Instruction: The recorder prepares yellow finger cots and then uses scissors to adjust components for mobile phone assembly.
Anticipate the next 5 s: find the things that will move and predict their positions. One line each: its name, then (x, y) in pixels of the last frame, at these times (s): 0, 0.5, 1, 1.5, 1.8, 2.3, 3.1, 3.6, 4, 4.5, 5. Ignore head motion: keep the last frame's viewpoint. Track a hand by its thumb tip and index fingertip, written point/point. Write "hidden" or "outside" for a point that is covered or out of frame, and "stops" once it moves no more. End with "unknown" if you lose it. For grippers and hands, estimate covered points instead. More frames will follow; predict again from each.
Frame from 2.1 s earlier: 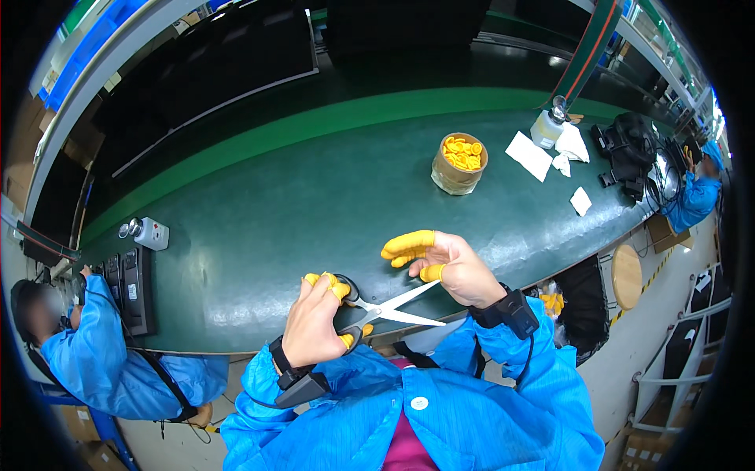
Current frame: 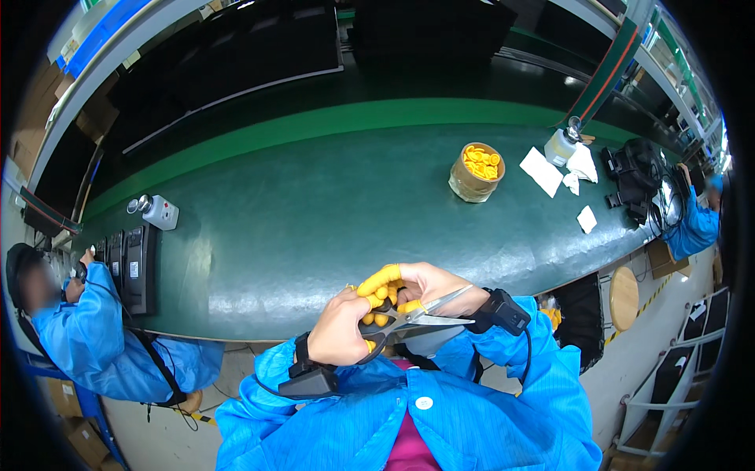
black-handled scissors: (402, 320) (373, 293) (373, 305) (371, 311) (370, 314) (377, 323) (398, 313) (378, 314) (368, 316) (370, 320) (398, 312)
left hand: (382, 335)/(373, 318) (363, 312)/(346, 290) (357, 324)/(342, 299) (355, 331)/(339, 303) (351, 332)/(339, 305) (362, 344)/(350, 317) (382, 338)/(376, 308) (359, 330)/(355, 306) (332, 336)/(336, 303) (338, 339)/(338, 310) (389, 342)/(366, 317)
right hand: (391, 319)/(362, 288) (421, 279)/(400, 269) (427, 286)/(432, 287) (429, 295)/(436, 292) (429, 296)/(434, 294) (423, 313)/(418, 304) (413, 307)/(408, 303) (429, 307)/(428, 300) (431, 306)/(432, 301) (431, 317)/(435, 308) (415, 323)/(416, 315)

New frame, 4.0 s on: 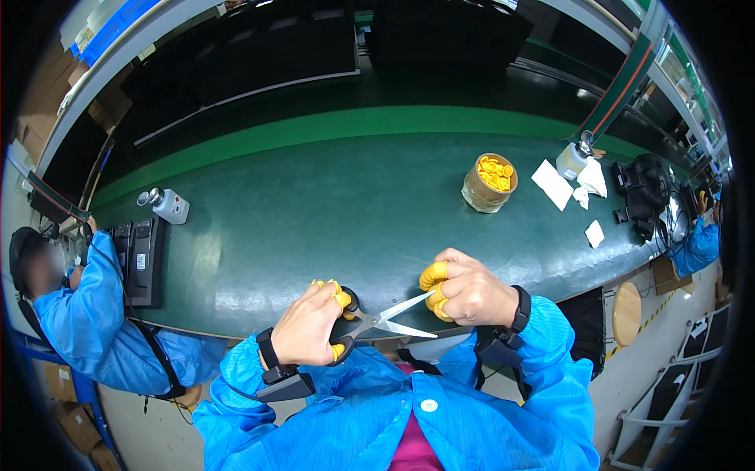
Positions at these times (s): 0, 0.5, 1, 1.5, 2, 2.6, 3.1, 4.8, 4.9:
black-handled scissors: (376, 320) (378, 324) (406, 318) (371, 316) (365, 317) (399, 324) (398, 318) (403, 308) (404, 305)
left hand: (339, 339)/(345, 307) (345, 342)/(347, 313) (396, 348)/(374, 322) (356, 334)/(344, 301) (348, 335)/(334, 307) (379, 347)/(377, 319) (389, 335)/(378, 320) (363, 321)/(366, 293) (363, 317)/(364, 292)
right hand: (440, 314)/(442, 309) (439, 325)/(444, 316) (423, 330)/(424, 322) (437, 323)/(446, 319) (438, 327)/(451, 323) (420, 352)/(427, 343) (425, 348)/(428, 342) (395, 282)/(370, 285) (398, 282)/(373, 285)

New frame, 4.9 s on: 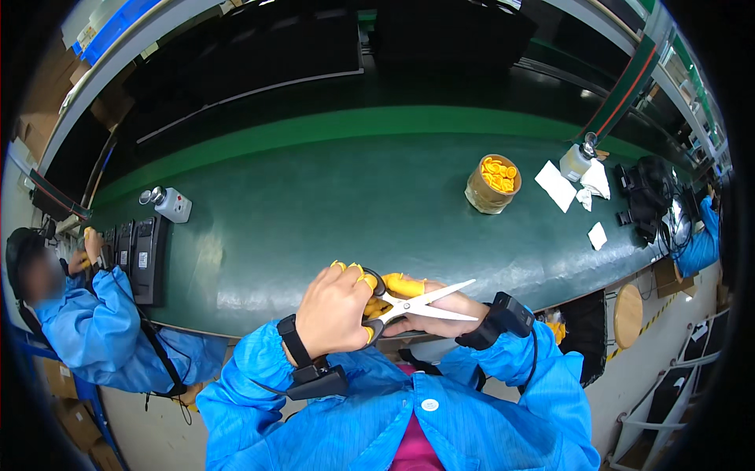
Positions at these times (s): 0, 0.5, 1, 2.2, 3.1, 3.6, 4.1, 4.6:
black-handled scissors: (406, 306) (404, 303) (370, 295) (390, 312) (365, 299) (355, 304) (370, 313) (381, 308)
left hand: (364, 318)/(366, 293) (363, 311)/(360, 296) (342, 313)/(338, 282) (342, 323)/(350, 289) (327, 303)/(332, 279) (316, 311)/(320, 287) (329, 318)/(337, 290) (335, 308)/(340, 292)
right hand: (400, 284)/(375, 286) (400, 284)/(371, 290) (452, 230)/(383, 262) (442, 245)/(375, 305) (460, 232)/(379, 277) (470, 220)/(387, 261) (460, 227)/(376, 278) unknown

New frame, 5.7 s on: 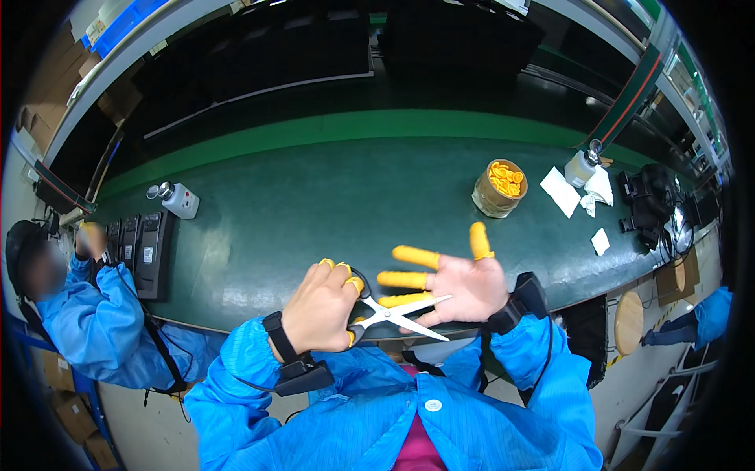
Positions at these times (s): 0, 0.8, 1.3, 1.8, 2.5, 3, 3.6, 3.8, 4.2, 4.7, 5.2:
black-handled scissors: (387, 314) (410, 320) (389, 293) (322, 231) (349, 248) (402, 240) (614, 121) hidden hidden (635, 3) (625, 0)
left hand: (344, 322)/(351, 292) (366, 319)/(368, 300) (368, 301)/(382, 273) (307, 245)/(386, 229) (358, 272)/(382, 252) (401, 251)/(437, 246) (302, 176)/(334, 151) (264, 150)/(287, 127) (233, 97)/(259, 63) (258, 126)/(275, 105) (279, 79)/(297, 65)
right hand: (480, 219)/(395, 255) (475, 230)/(393, 287) (487, 222)/(408, 263) (460, 256)/(433, 251) (424, 299)/(418, 276) (437, 285)/(427, 269) (643, 139)/(645, 131) unknown

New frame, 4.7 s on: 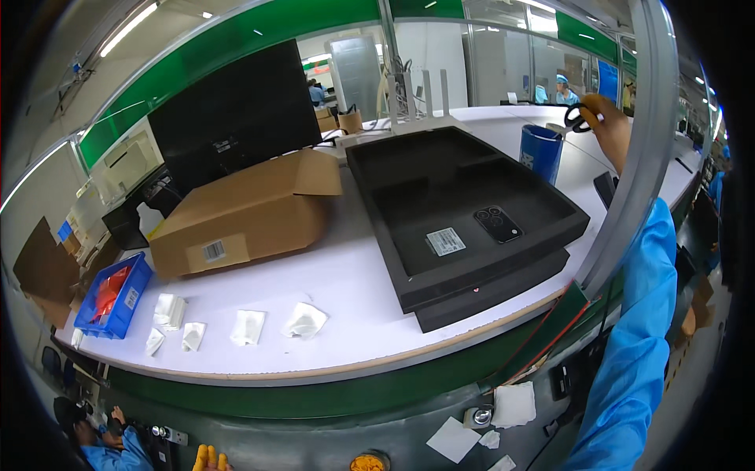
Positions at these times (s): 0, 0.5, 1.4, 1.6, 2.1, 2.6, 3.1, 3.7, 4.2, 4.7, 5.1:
black-handled scissors: (564, 131) (547, 135) (547, 135) (547, 135) (547, 135) hidden hidden hidden hidden hidden hidden
left hand: (196, 460)/(200, 445) (193, 448)/(199, 431) (124, 431)/(122, 410) (135, 433)/(139, 412) outside unknown
right hand: (582, 113)/(581, 100) (620, 166)/(617, 135) (579, 452)/(580, 435) outside/(531, 463) outside outside unknown

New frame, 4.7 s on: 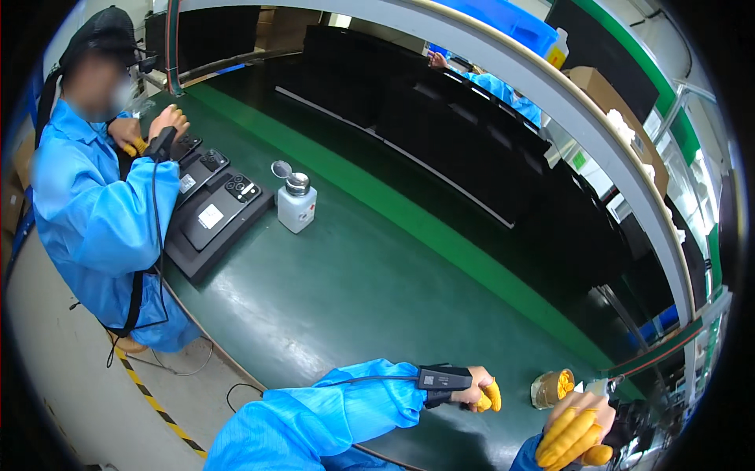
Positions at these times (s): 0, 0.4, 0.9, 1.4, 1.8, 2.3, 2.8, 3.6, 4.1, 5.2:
left hand: (487, 409)/(496, 409) (478, 407)/(486, 408) (465, 403)/(473, 406) stops
right hand: (609, 466)/(553, 464) (596, 458)/(572, 457) unknown

